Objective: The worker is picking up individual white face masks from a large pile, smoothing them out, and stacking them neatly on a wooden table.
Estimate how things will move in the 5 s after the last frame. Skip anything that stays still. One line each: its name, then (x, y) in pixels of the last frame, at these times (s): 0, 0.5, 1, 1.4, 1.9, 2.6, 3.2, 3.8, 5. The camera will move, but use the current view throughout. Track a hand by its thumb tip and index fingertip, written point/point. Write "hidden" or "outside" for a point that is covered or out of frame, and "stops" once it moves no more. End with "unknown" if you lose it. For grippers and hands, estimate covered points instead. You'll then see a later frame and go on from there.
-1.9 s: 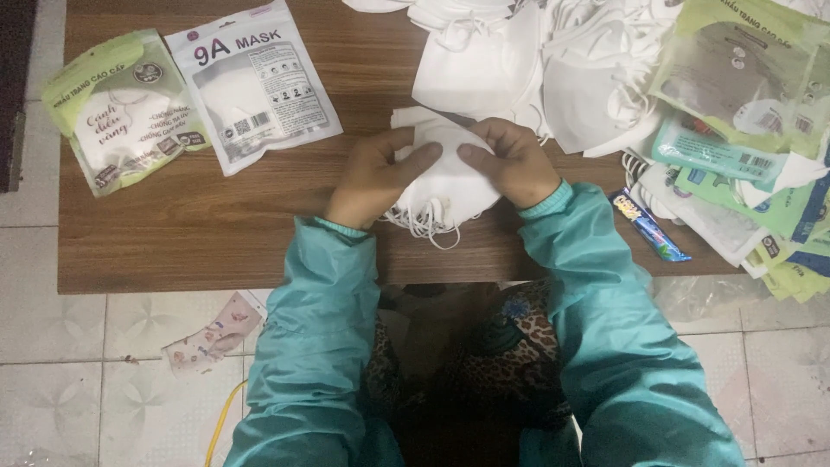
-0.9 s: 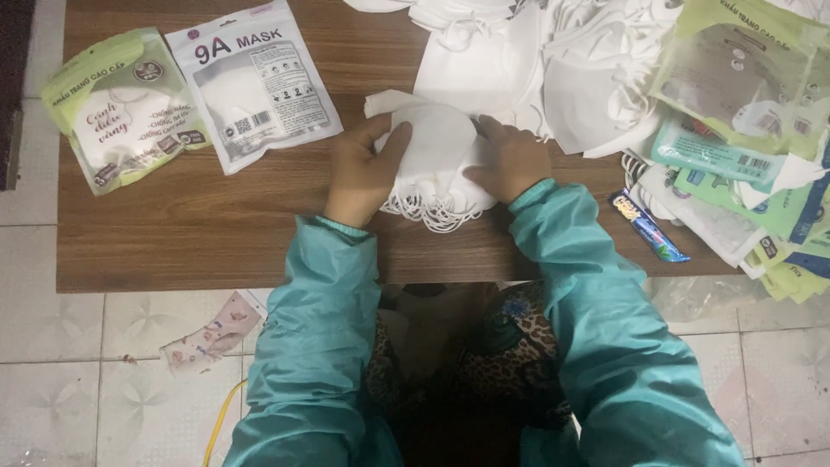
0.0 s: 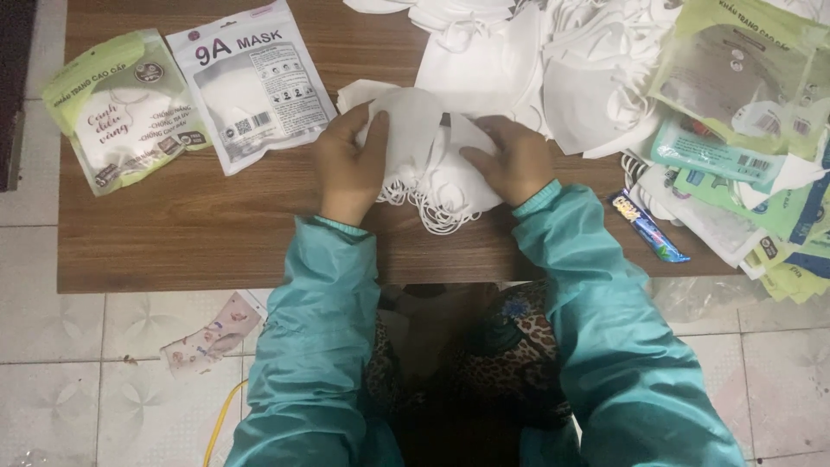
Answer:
stack of white face masks: (402, 140) (375, 124) (435, 166) (439, 176) (439, 175) (427, 155) (424, 150) stops
bunch of white face masks: (460, 175) (455, 179) hidden hidden hidden (469, 192) (466, 192) (486, 166) (487, 163)
left hand: (378, 114)/(380, 104) (366, 109)/(364, 96) (411, 137)/(417, 134) (420, 142)/(427, 140) (413, 136)/(426, 141) (397, 126)/(407, 122) stops
right hand: (464, 147)/(477, 122) (462, 154)/(460, 143) (466, 151)/(464, 148) (462, 154)/(461, 153) (458, 153)/(459, 153) (466, 145)/(479, 125) (470, 175)/(476, 126) (517, 147)/(518, 119) (502, 153)/(511, 118)

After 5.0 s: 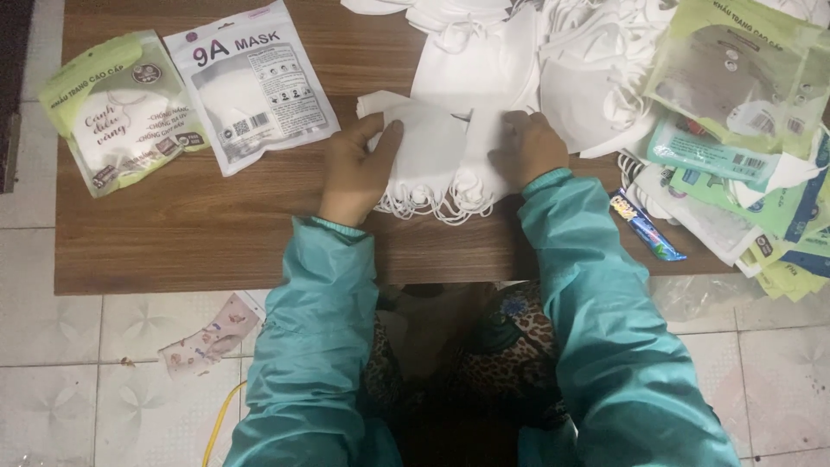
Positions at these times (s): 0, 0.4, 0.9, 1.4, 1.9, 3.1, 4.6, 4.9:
stack of white face masks: (420, 149) (421, 149) (420, 148) (416, 146) (404, 142) (406, 147) (396, 136) (396, 131)
white face mask: hidden hidden (488, 140) (488, 128) (494, 118) (473, 219) hidden hidden
left hand: (392, 125)/(403, 121) (390, 126)/(401, 121) (393, 124)/(403, 118) (386, 124)/(392, 116) (373, 118)/(377, 109) (387, 125)/(385, 119) (349, 110)/(354, 104) (346, 110)/(350, 106)
right hand: (500, 154)/(509, 119) (499, 159)/(508, 128) (508, 136)/(509, 122) (496, 119)/(507, 117) (507, 107)/(514, 109) (487, 204)/(470, 188) (469, 168)/(499, 115) (473, 168)/(507, 115)

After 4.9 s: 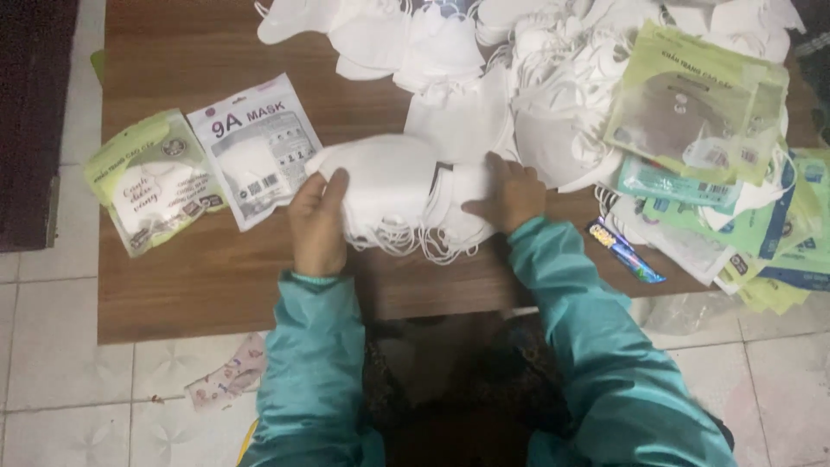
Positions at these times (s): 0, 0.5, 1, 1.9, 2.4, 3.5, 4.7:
stack of white face masks: (383, 184) (392, 182) (376, 182) (425, 220) (398, 190) (427, 208) (436, 209)
white face mask: hidden (476, 190) (485, 183) (435, 216) hidden hidden hidden
left hand: (336, 171)/(341, 166) (355, 166)/(355, 161) (345, 170)/(345, 170) (408, 196)/(406, 193) (361, 169)/(361, 166) (406, 180)/(410, 180) (408, 183)/(411, 184)
right hand: (464, 206)/(492, 156) (492, 181)/(493, 167) (499, 175)/(503, 162) (447, 188)/(447, 182) (468, 203)/(488, 173) (487, 188)/(485, 186) (516, 162)/(530, 149)

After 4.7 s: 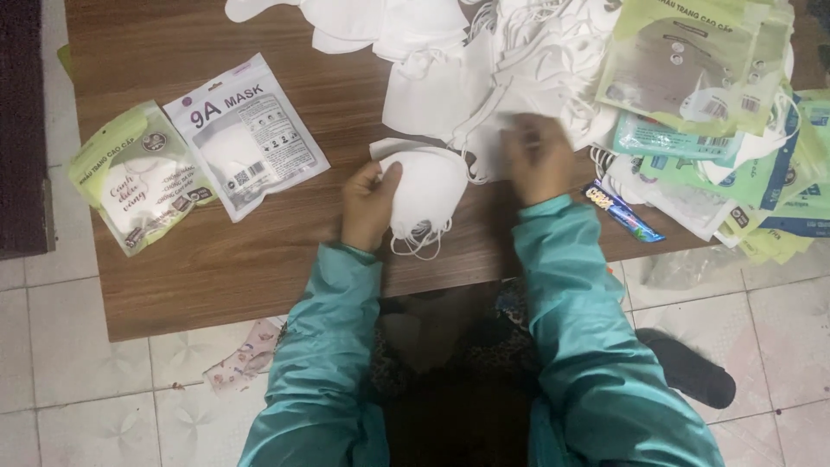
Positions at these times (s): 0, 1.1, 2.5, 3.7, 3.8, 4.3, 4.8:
stack of white face masks: (425, 189) (411, 192) (419, 188) (410, 187) (409, 186) (430, 204) (428, 204)
white face mask: (499, 140) (450, 184) hidden hidden hidden hidden hidden
white face mask: hidden hidden (488, 146) (477, 191) (458, 196) (443, 209) (433, 206)
left hand: (394, 165)/(398, 165) (392, 167)/(409, 168) (391, 166)/(409, 178) (382, 163)/(391, 161) (388, 166)/(394, 161) (403, 174)/(413, 171) (405, 177)/(410, 173)
right hand: (504, 133)/(519, 118) (470, 159)/(473, 148) (510, 134)/(513, 124) (495, 146)/(500, 136) (471, 157)/(473, 148) (444, 172)/(445, 166) (433, 170)/(434, 170)

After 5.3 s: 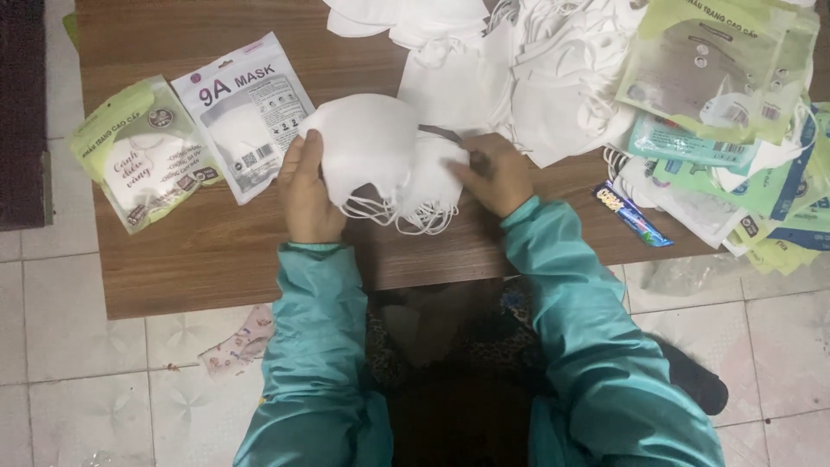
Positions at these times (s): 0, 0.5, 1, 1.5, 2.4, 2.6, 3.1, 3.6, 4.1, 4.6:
stack of white face masks: (366, 149) (366, 152) (382, 160) (397, 165) (401, 166) (391, 164) (412, 175) (419, 178) (420, 177) (431, 180)
bunch of white face masks: (434, 179) (421, 183) (496, 129) (499, 117) stops
white face mask: hidden hidden hidden hidden (491, 126) (491, 136) (438, 174) (425, 175) hidden hidden
left hand: (311, 133)/(318, 131) (312, 132)/(321, 129) (324, 135)/(332, 132) (348, 141)/(355, 136) (355, 142)/(361, 136) (358, 143)/(363, 138) (371, 150)/(376, 143) (379, 152)/(388, 147) (379, 151)/(392, 146) (411, 172)/(419, 153)
right hand: (449, 166)/(461, 142) (413, 193)/(429, 140) (519, 143)/(551, 101) (525, 135)/(545, 116) (516, 132)/(521, 119) (511, 130)/(519, 107) (456, 162)/(454, 142) (443, 162)/(448, 148) (440, 155)/(446, 153) (445, 146)/(452, 143)

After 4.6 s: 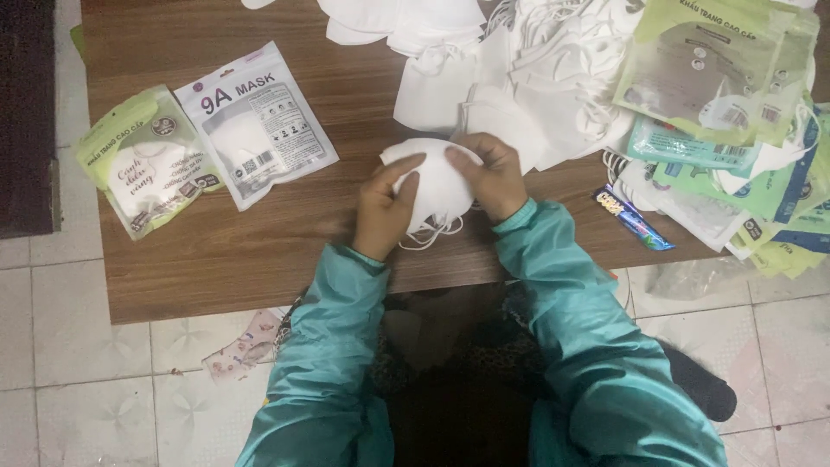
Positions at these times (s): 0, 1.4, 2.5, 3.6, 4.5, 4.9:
stack of white face masks: (433, 184) (425, 190) (425, 184) (406, 183) (420, 200) (423, 197)
white face mask: hidden hidden (488, 128) (488, 146) (432, 204) (429, 199)
left hand: (413, 177)/(421, 157) (419, 171)/(414, 159) (406, 167)/(411, 165) (388, 164)/(385, 156) (396, 171)/(407, 171) (398, 172)/(406, 170)
right hand: (446, 151)/(454, 148) (461, 166)/(465, 155) (495, 146)/(512, 110) (498, 148)/(510, 108) (431, 202)/(436, 183) (445, 172)/(447, 158)

